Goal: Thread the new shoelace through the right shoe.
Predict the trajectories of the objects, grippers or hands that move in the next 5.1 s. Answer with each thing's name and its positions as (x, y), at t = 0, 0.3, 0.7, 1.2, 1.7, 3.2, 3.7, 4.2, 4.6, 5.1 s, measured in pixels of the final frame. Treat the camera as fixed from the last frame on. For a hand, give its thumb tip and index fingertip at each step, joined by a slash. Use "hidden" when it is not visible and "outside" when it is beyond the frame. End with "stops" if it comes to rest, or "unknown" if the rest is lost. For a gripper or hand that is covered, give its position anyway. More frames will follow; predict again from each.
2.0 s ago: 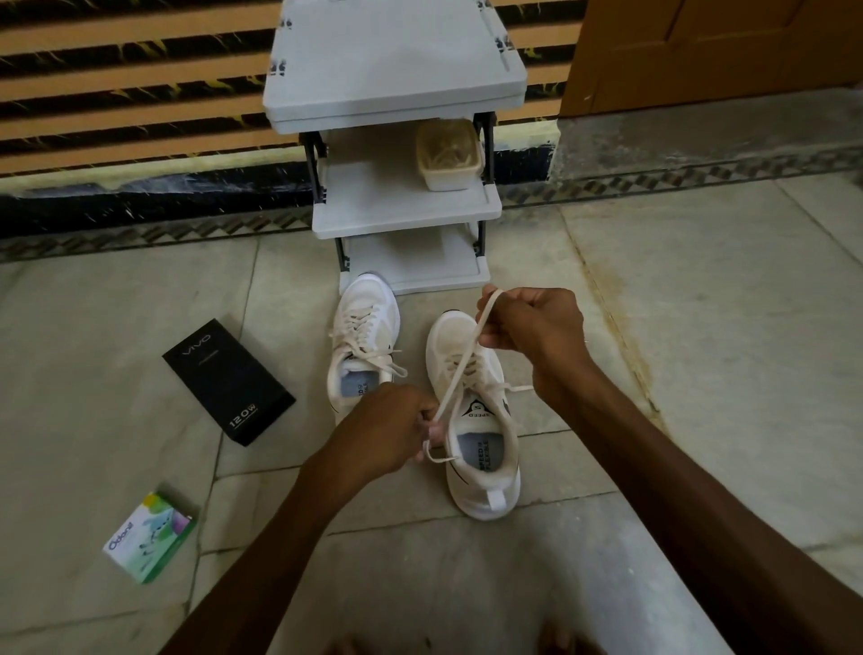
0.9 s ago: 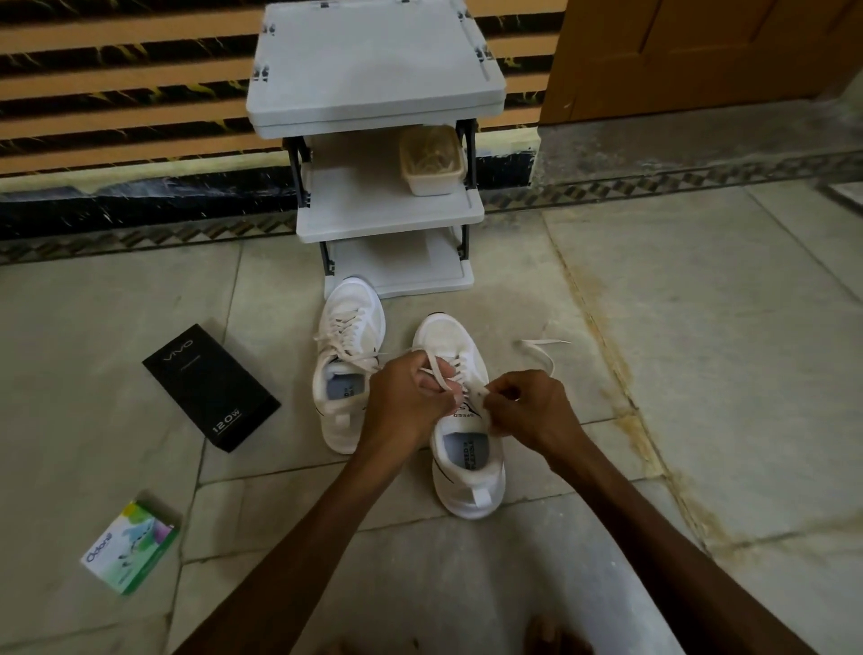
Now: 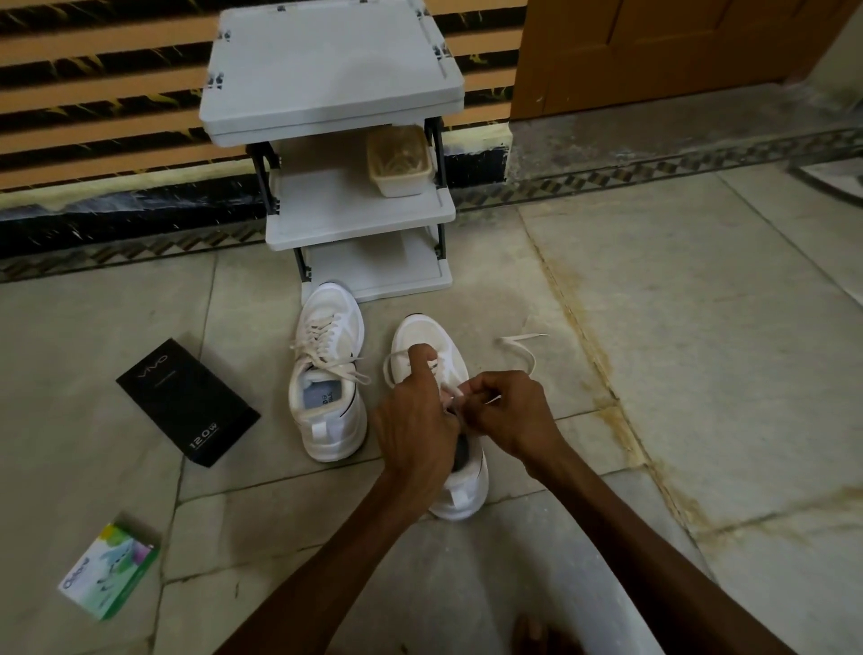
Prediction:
white shoelace: (446, 382) (450, 387) (451, 385) (442, 384) (457, 385) (446, 385) (463, 380) (448, 384) (462, 356) (471, 382)
left hand: (451, 394)/(425, 341) (450, 385)/(426, 336) (441, 382)/(441, 356) (443, 395)/(441, 363) (447, 386)/(432, 318) (448, 386)/(432, 366) (459, 401)/(456, 382) (461, 398)/(446, 371) (466, 405)/(439, 354) (439, 395)/(423, 370)
right hand: (453, 400)/(457, 399) (462, 397)/(457, 397) (464, 399)/(460, 394) (455, 402)/(454, 400) (460, 394)/(452, 396) (461, 392)/(456, 392) (510, 314)/(503, 308) (458, 395)/(476, 412) (489, 280)/(502, 311) (494, 316)/(504, 349)

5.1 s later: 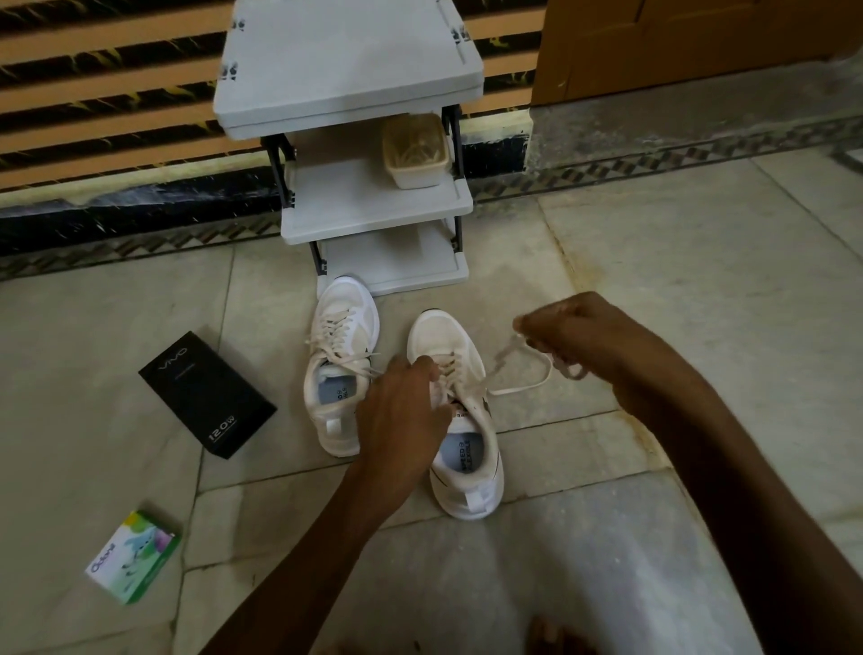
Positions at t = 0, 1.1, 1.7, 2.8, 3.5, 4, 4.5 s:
white sneaker: (458, 413) (457, 415) (453, 417) (439, 421) (434, 420) (442, 419) (446, 419)
white shoelace: (488, 382) (496, 395) (478, 364) (441, 385) (434, 382) (435, 385) (421, 387)
left hand: (455, 393)/(439, 367) (472, 374)/(481, 379) (428, 321)/(429, 292) (428, 411)/(428, 399) (412, 404)/(429, 399) (421, 405)/(428, 402) (311, 290)/(327, 288)
right hand: (513, 315)/(523, 348) (466, 336)/(473, 378) (465, 389)/(466, 396) (441, 398)/(449, 390) (435, 403)/(443, 399) (436, 397)/(441, 367) (443, 418)/(461, 375)

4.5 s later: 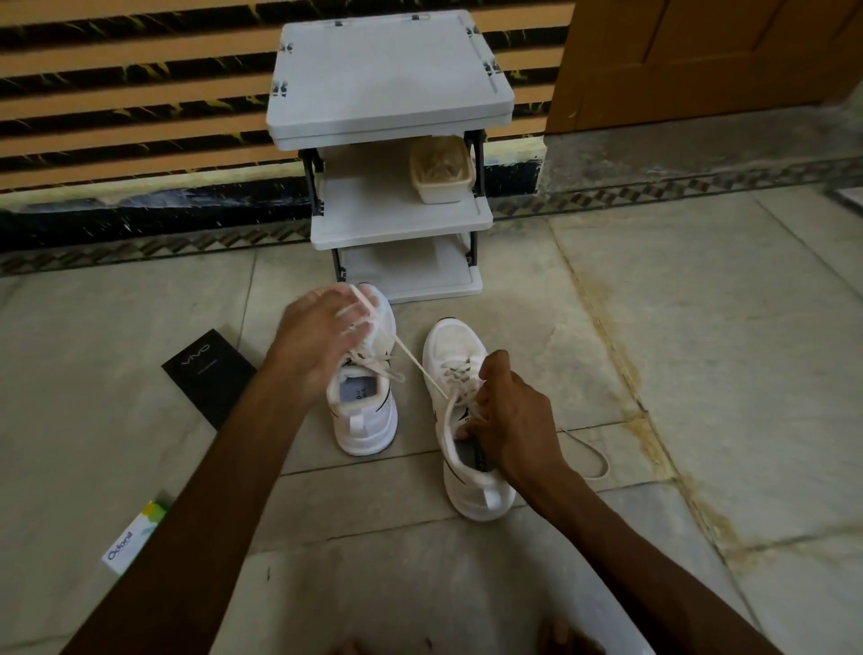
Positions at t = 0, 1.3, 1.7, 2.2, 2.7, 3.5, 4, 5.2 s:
white shoelace: (442, 388) (458, 385) (467, 387) (477, 387) (474, 394) (477, 390) (493, 396) (511, 391)
left hand: (344, 291)/(358, 290) (446, 357)/(453, 363) (462, 346)/(474, 343) (469, 401)/(472, 417) (479, 410)/(483, 414) (489, 404)/(491, 415) (491, 394)/(476, 422) (465, 419)/(475, 387)
right hand: (461, 419)/(481, 379) (470, 423)/(487, 407) (482, 418)/(491, 411) (496, 413)/(498, 408) (499, 427)/(498, 407) (497, 415)/(494, 405) (524, 386)/(514, 383) (541, 334)/(531, 355)

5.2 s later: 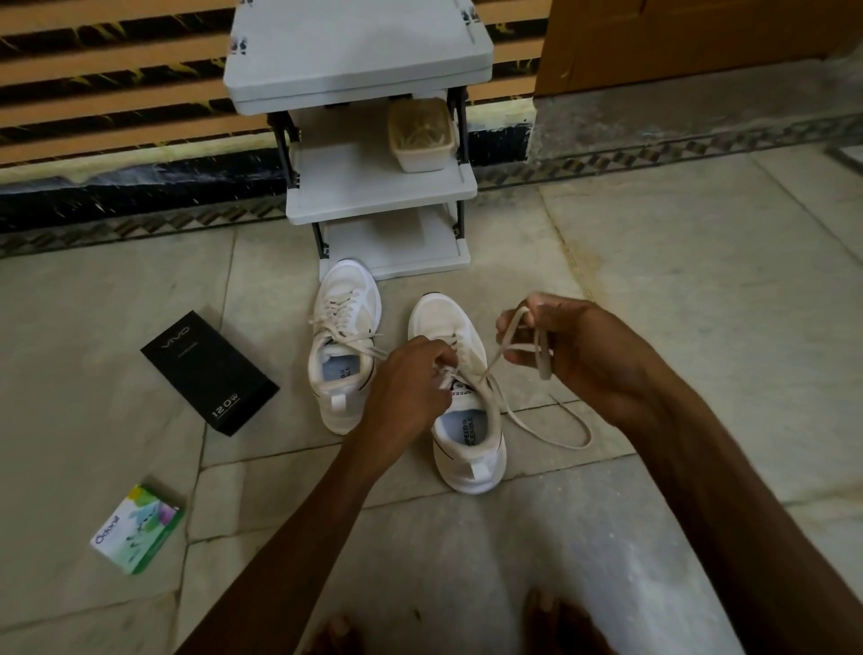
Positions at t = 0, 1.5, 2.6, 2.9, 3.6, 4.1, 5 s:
white sneaker: (461, 394) (463, 395) (458, 394) (456, 395) (444, 396) stops
white shoelace: (492, 366) (478, 369) (469, 374) (452, 376) (448, 369) stops
left hand: (451, 396)/(460, 363) (474, 371)/(474, 354) (447, 361)/(444, 356) (443, 398)/(432, 395) (435, 396)/(432, 389) (441, 393)/(434, 390) (428, 387)/(434, 395)
right hand: (523, 306)/(512, 328) (495, 350)/(484, 345) (477, 385)/(480, 377) (472, 385)/(470, 380) (451, 388)/(462, 391) (442, 394)/(464, 363) (452, 391)/(461, 366)

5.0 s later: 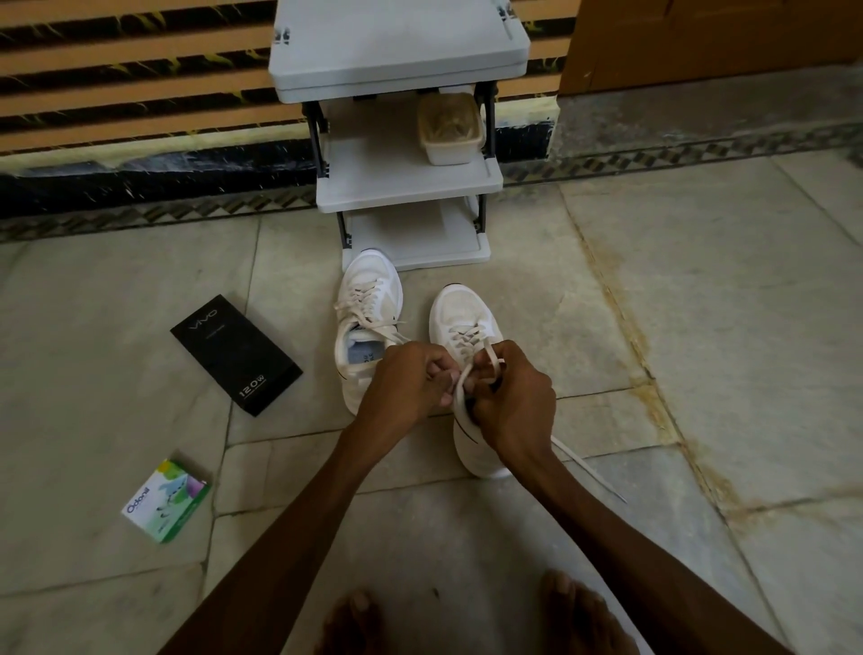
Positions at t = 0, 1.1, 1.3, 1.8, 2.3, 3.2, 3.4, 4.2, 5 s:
white shoelace: (475, 351) (460, 357) (464, 357) (474, 347) (479, 360) (487, 343) (493, 331) (508, 311) (481, 335)
left hand: (452, 373)/(458, 380) (424, 288)/(433, 296) (438, 384)/(439, 391) (448, 319)/(454, 328) (469, 373)/(460, 345) (475, 257)/(488, 255) (485, 173)/(498, 162) (512, 81)/(510, 76) (469, 306)/(453, 290)
right hand: (476, 377)/(485, 354) (472, 379)/(492, 345) (467, 384)/(492, 349) (484, 378)/(511, 354) (509, 376)/(516, 384) (556, 270)/(521, 266) (579, 221)/(531, 204) (547, 88)/(553, 95) (508, 324)/(506, 291)

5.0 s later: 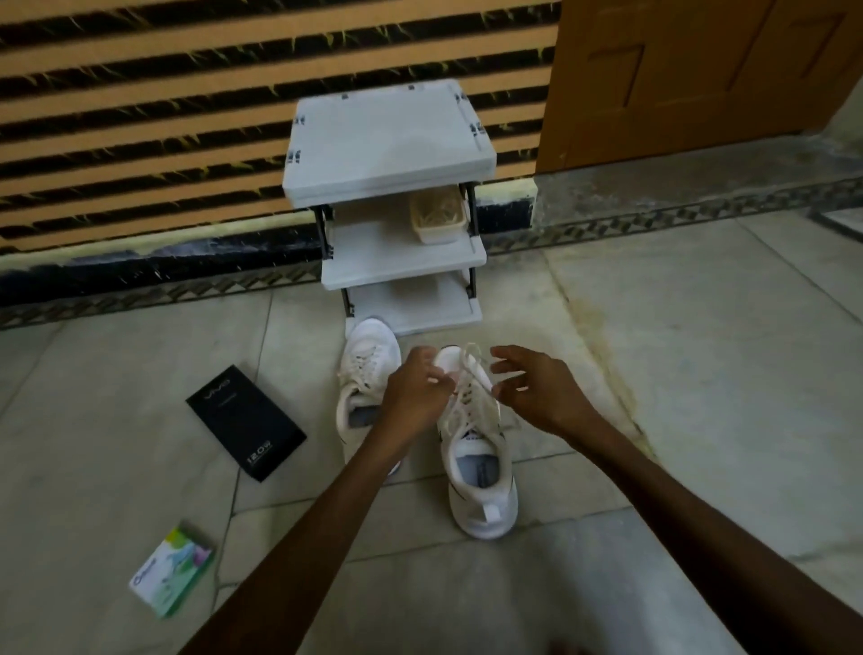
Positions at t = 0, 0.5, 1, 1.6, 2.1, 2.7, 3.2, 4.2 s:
white shoelace: (469, 398) (467, 408) (456, 389) (474, 393) (473, 402) (469, 404) (467, 403) (468, 419)
left hand: (456, 372)/(442, 357) (453, 412)/(457, 421) (454, 362)/(465, 372) (477, 398)/(479, 374) (465, 406)/(462, 408) (456, 401)/(451, 411) (455, 368)/(452, 386) (457, 429)/(453, 428)
right hand: (492, 388)/(490, 357) (476, 411)/(481, 423) (447, 396)/(466, 420) (474, 379)/(478, 397) (481, 388)/(480, 400) (480, 395)/(482, 406) (469, 392)/(480, 403) (488, 436)/(481, 416)

